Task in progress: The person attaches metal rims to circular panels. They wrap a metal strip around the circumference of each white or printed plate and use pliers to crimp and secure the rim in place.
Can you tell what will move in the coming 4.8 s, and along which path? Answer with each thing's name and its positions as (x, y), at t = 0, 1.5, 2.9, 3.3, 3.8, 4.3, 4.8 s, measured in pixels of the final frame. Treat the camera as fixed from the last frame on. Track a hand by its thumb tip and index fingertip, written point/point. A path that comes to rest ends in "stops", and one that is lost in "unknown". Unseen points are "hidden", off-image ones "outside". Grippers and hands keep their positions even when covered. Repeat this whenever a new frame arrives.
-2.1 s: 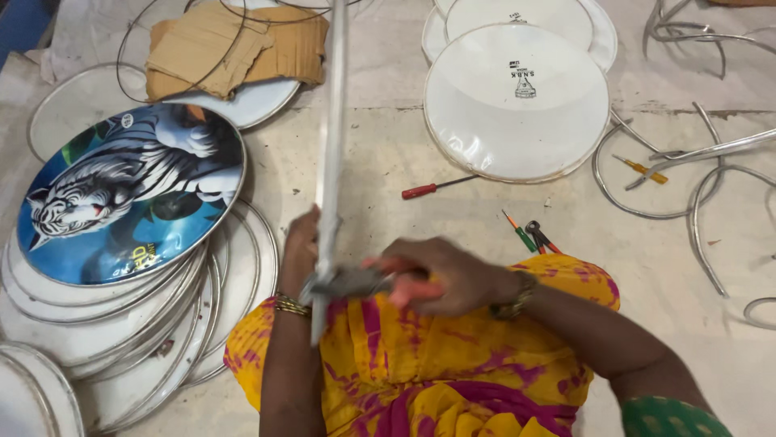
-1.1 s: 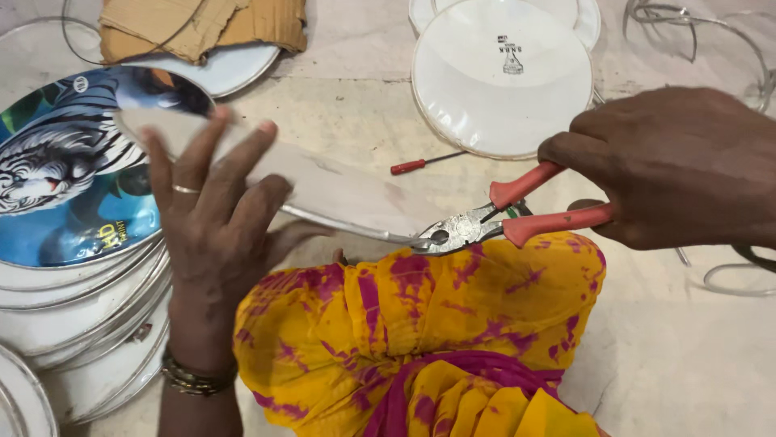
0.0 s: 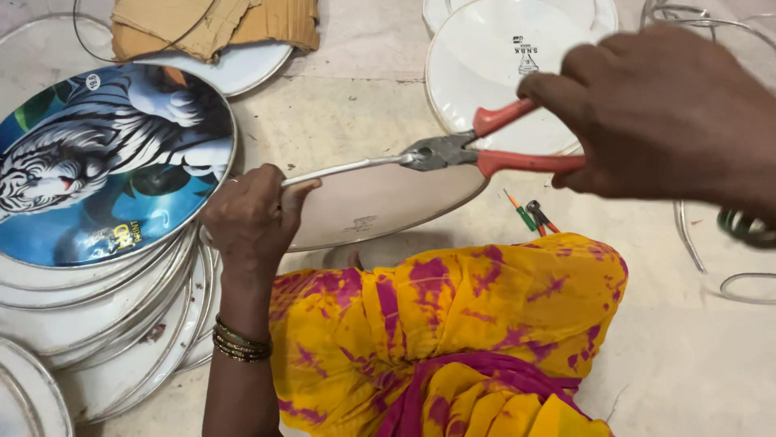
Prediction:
white round panel with metal rim: (364, 202) (334, 211) (153, 111) (170, 156) (169, 224) (147, 185) (154, 166)
large red-handled pliers: (479, 146) (412, 145) (512, 264) (480, 266) (473, 265) (459, 266) (462, 264)
left hand: (318, 180)/(274, 199) (241, 200)/(223, 220) (286, 263)/(276, 246) (315, 275)/(298, 255) (349, 286)/(333, 268) (342, 290)/(338, 257) (336, 282)/(321, 260)
right hand: (560, 189)/(534, 89) (463, 152)/(448, 90) (554, 290)/(512, 272) (514, 295)/(470, 283) (501, 279)/(465, 275) (485, 263)/(453, 277) (492, 267)/(454, 267)

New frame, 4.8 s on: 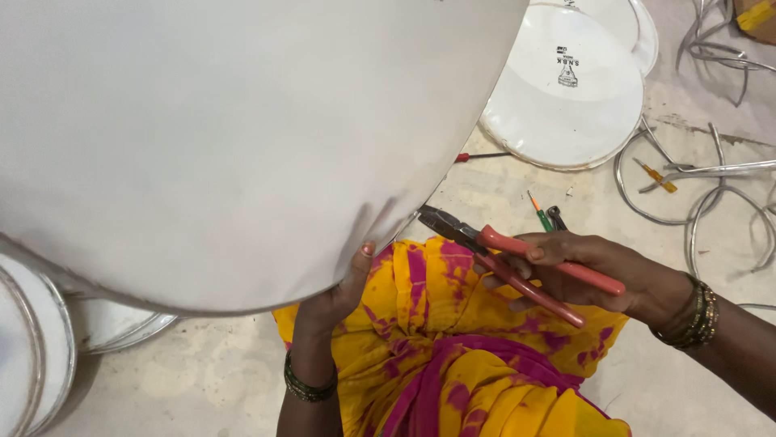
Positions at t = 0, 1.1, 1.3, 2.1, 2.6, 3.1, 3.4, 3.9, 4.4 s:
white round panel with metal rim: (224, 103) (232, 88) (219, 107) (256, 113) (249, 109) (265, 56) (294, 52) (438, 70) (231, 55)
large red-handled pliers: (497, 248) (492, 247) (490, 242) (484, 241) (477, 244) (447, 213) (432, 210) (401, 202) (440, 200)
left hand: (370, 250)/(358, 227) (377, 244)/(363, 227) (371, 245)/(363, 214) (387, 249)/(371, 228) (376, 245)/(366, 220) (212, 136)/(178, 122) (193, 124)/(181, 118) (337, 165)/(345, 167) (151, 160)/(107, 147)
right hand: (531, 250)/(485, 252) (517, 255)/(478, 263) (522, 249)/(480, 252) (509, 245)/(476, 246) (498, 283)/(470, 269) (460, 250)/(458, 248) (438, 247)/(432, 232) (408, 224)/(396, 184) (449, 253)/(420, 204)

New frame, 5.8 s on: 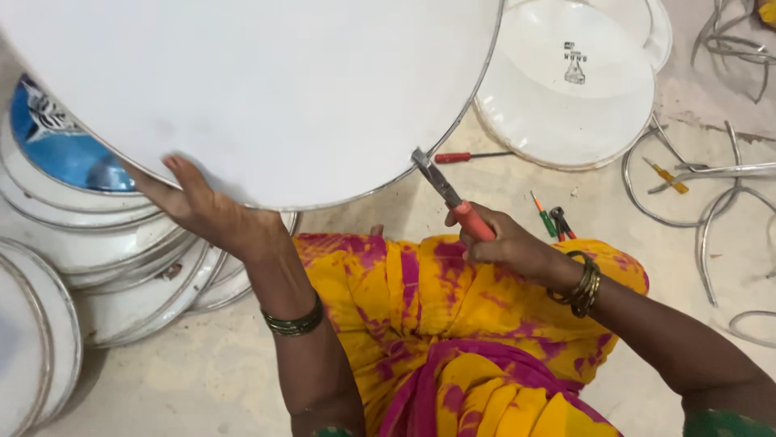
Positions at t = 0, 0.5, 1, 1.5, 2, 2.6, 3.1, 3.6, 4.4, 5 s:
white round panel with metal rim: (249, 42) (250, 59) (409, 174) (397, 180) (395, 186) (388, 167) (389, 176) (389, 188) (357, 169) (346, 181)
large red-handled pliers: (457, 205) (492, 162) (551, 142) (516, 160) (492, 165) (478, 121) (490, 131) (481, 152) (461, 106) (412, 98)
left hand: (170, 151)/(114, 143) (348, 179)/(369, 169) (424, 191)/(393, 151) (365, 176)/(317, 179) (351, 180)/(306, 180) (337, 142)/(293, 158) (351, 162)/(305, 175) (345, 184)/(302, 186) (325, 133)/(280, 161) (273, 155)/(238, 182)
right hand: (471, 255)/(452, 228) (528, 207)/(501, 151) (645, 143)/(605, 113) (581, 199)/(548, 121) (543, 218)/(502, 132) (507, 175)/(495, 87) (527, 182)/(495, 94) (539, 201)/(478, 121) (466, 128)/(483, 66) (471, 98)/(471, 86)

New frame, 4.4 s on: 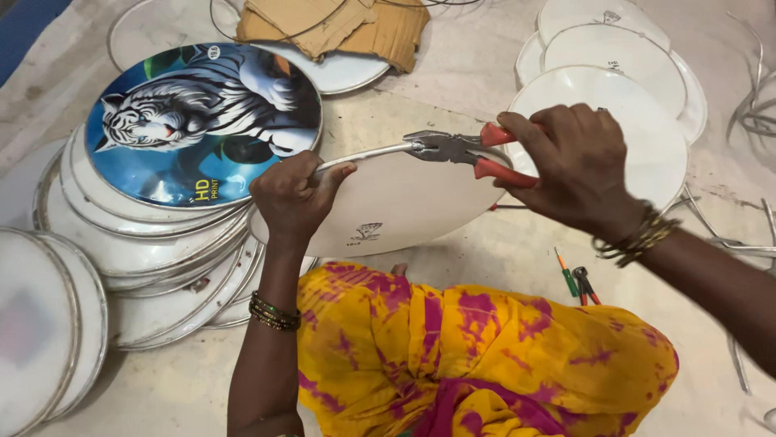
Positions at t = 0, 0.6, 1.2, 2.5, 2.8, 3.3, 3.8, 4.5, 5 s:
white round panel with metal rim: (382, 200) (370, 210) (354, 217) (363, 212) (360, 212) (369, 212) (373, 208) (381, 219) (371, 201)
large red-handled pliers: (481, 153) (441, 140) (466, 136) (476, 134) (475, 137) (480, 158) (478, 186) (499, 193) (448, 141)
left hand: (356, 165)/(314, 186) (308, 180)/(274, 201) (336, 185)/(294, 203) (345, 179)/(300, 199) (344, 181)/(299, 199) (338, 183)/(296, 198) (326, 191)/(284, 201) (349, 188)/(311, 193) (343, 148)/(310, 180)
right hand: (485, 173)/(504, 121) (491, 148)/(492, 136) (499, 129)/(504, 103) (548, 140)/(539, 121) (537, 132)/(532, 109) (551, 175)/(535, 147) (542, 216)/(522, 194) (542, 233)/(534, 195) (475, 182)/(479, 156)

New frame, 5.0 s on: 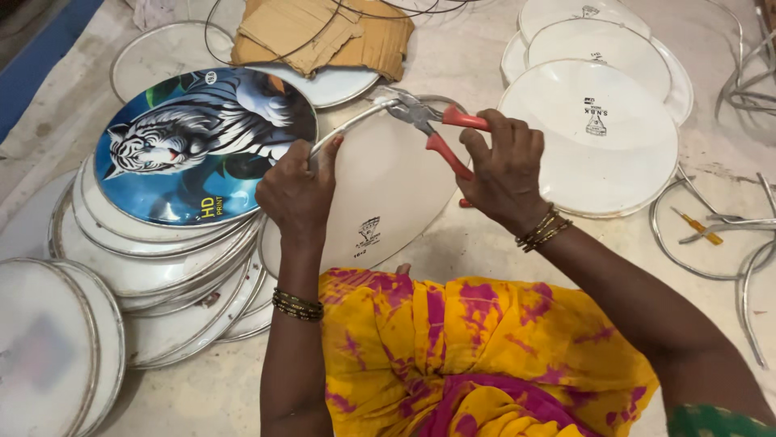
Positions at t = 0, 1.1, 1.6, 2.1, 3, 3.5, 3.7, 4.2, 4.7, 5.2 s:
white round panel with metal rim: (370, 188) (386, 200) (384, 201) (372, 197) (326, 197) (312, 188) (342, 185) (380, 143) (395, 144) (432, 234)
large red-handled pliers: (439, 126) (432, 106) (424, 102) (439, 106) (641, 107) (510, 232) (486, 263) stops
green and orange screwdriver: (560, 254) (560, 254) (560, 254) (560, 254) (560, 254) (549, 241) (545, 237) (536, 227) (463, 247) (552, 251)
left hand: (338, 139)/(310, 173) (334, 190)/(302, 197) (336, 184)/(300, 190) (333, 159)/(300, 181) (247, 178)/(228, 203) (223, 178)/(222, 203) (252, 176)/(240, 201) (318, 172)/(315, 173) (425, 191)/(409, 172) (382, 166)/(367, 149)
right hand: (468, 161)/(469, 135) (542, 187)/(481, 122) (531, 198)/(486, 119) (482, 160)/(486, 106) (565, 135)/(573, 122) (502, 238)/(515, 252) (537, 257)/(540, 262) (537, 239)/(539, 236) (440, 288)/(444, 227) (536, 258)/(529, 247)

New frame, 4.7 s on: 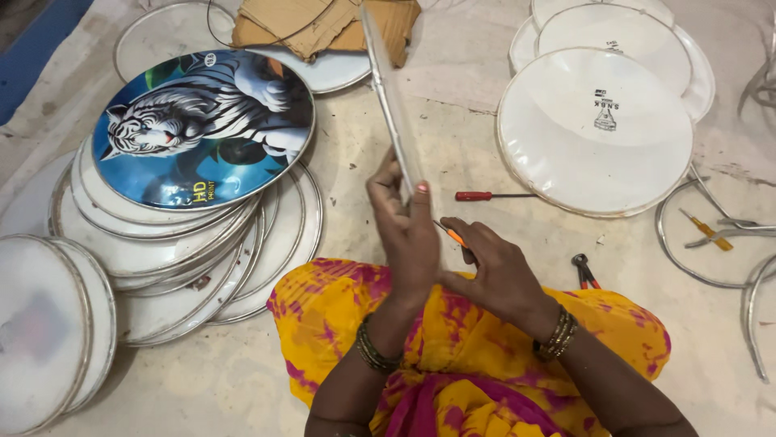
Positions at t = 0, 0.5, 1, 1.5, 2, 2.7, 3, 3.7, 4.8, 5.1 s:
white round panel with metal rim: (394, 134) (430, 226) (426, 205) (414, 201) (414, 196) (431, 191) (437, 188) (439, 187) (423, 174) (440, 175)
green and orange screwdriver: (461, 240) (558, 247) (529, 200) (484, 181) (487, 179) (488, 158) (502, 159) (485, 174) (592, 260) (609, 274)
left hand: (423, 183)/(407, 163) (377, 156)/(363, 139) (419, 139)/(400, 164) (410, 133)/(396, 162) (411, 128)/(394, 163) (437, 130)/(418, 156) (449, 147)/(424, 156) (435, 138)/(411, 148) (352, 147)/(340, 151) (392, 139)/(372, 150)
right hand: (437, 281)/(444, 219) (540, 255)/(535, 242) (524, 208)/(516, 187) (487, 193)/(478, 176) (485, 185)/(480, 167) (490, 173)/(494, 159) (498, 164)/(496, 156) (482, 177)/(474, 171) (580, 251)/(580, 247) (476, 269)/(484, 275)

